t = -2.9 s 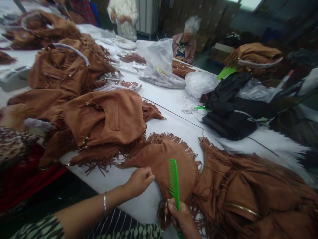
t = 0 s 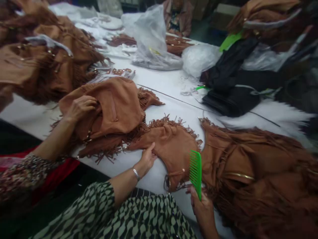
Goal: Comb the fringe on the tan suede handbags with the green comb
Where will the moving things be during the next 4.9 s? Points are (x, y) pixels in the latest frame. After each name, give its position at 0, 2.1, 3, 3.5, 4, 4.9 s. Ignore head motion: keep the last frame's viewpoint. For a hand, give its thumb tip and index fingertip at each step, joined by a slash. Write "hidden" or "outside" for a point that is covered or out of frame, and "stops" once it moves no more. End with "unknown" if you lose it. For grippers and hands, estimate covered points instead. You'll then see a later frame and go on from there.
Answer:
green wide-tooth comb: (196, 174) hidden hidden hidden (176, 115) (169, 133)
tan suede fringed handbag: (171, 149) (162, 146) (203, 125) (178, 156) (181, 155) (181, 150)
left hand: (156, 144)/(155, 145) (164, 160)/(164, 151) (152, 106)/(156, 102) (157, 153)/(157, 145) (173, 147)/(171, 139) (175, 150)/(170, 139)

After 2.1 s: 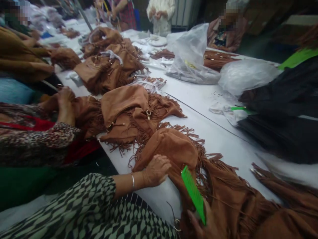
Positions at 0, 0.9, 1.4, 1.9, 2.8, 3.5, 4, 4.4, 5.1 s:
green wide-tooth comb: hidden hidden hidden (193, 131) (181, 149) (185, 124) (205, 119) (190, 146) (194, 111)
tan suede fringed handbag: (169, 159) (217, 152) (181, 177) (186, 177) (190, 169) (190, 171) (190, 169) (191, 172) (189, 166)
left hand: (165, 175)/(169, 165) (164, 114)/(170, 111) (161, 165)/(163, 156) (181, 166)/(181, 156) (183, 170)/(180, 156) (185, 169)/(183, 153) (186, 151)/(183, 142) (186, 154)/(187, 150) (187, 154)/(189, 145)

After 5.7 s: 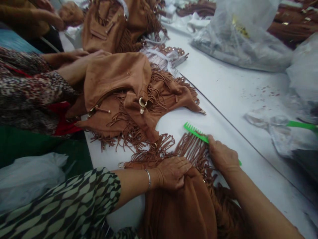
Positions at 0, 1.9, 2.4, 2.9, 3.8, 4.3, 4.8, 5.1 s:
green wide-tooth comb: (201, 135) (205, 125) (152, 176) (156, 166) (166, 150) (171, 142) (172, 138) (174, 134)
tan suede fringed handbag: (180, 206) (185, 206) hidden hidden (178, 220) (171, 212) (173, 211) (177, 209)
right hand: (213, 146)/(209, 138) (208, 135)/(211, 139) (163, 184)/(161, 172) (163, 174)/(162, 161) unknown

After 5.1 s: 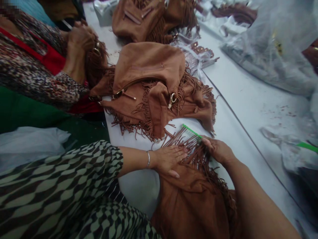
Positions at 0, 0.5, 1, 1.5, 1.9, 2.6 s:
green wide-tooth comb: (193, 133) (211, 131) (192, 144) (193, 148) (194, 152) (211, 138)
left hand: (180, 178)/(186, 155) (179, 177)/(186, 154) (179, 176)/(185, 155) (178, 175)/(183, 156) (177, 173)/(184, 157) (174, 172)/(182, 170)
right hand: (202, 138)/(200, 138) (218, 143)/(215, 143) (200, 154)/(200, 146) unknown

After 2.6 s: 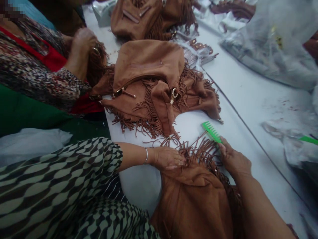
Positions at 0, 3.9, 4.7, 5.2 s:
green wide-tooth comb: (213, 133) (214, 128) (225, 222) (203, 225)
tan suede fringed handbag: (191, 198) (176, 196) (168, 209) (166, 190)
left hand: (176, 167)/(184, 165) (161, 180)/(173, 175) (167, 159)/(177, 158) (148, 140)/(154, 143)
right hand: (218, 144)/(221, 138) (216, 134)/(221, 135) (212, 224)/(228, 231) (193, 230)/(201, 229)

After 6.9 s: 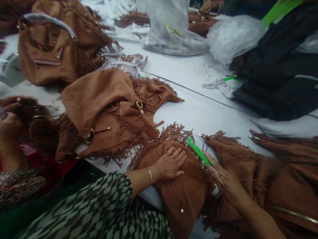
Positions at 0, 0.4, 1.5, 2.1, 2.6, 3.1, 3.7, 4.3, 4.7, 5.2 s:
green wide-tooth comb: (200, 152) (182, 129) (197, 102) (225, 113) (194, 140) (224, 156) (245, 199) (198, 180) outside (189, 164)
tan suede fringed handbag: (175, 179) (178, 174) (177, 174) (179, 177) (178, 177) (175, 180) (170, 180) (169, 171) (206, 162) (162, 162)
left hand: (185, 173)/(187, 156) (185, 172)/(187, 157) (184, 172)/(187, 157) (184, 173)/(188, 157) (185, 173)/(188, 157) (184, 173)/(188, 158) (175, 152)/(170, 145) (178, 141)/(167, 138) (197, 116)/(182, 118) (168, 147)/(168, 139)
right hand: (208, 169)/(204, 154) (189, 135)/(188, 129) (203, 118)/(198, 116) (221, 121)/(216, 121) (201, 149)/(200, 142) (223, 165)/(229, 159) (248, 221)/(258, 210) (198, 202)/(207, 186) (275, 209)/(281, 184) (184, 176)/(184, 164)

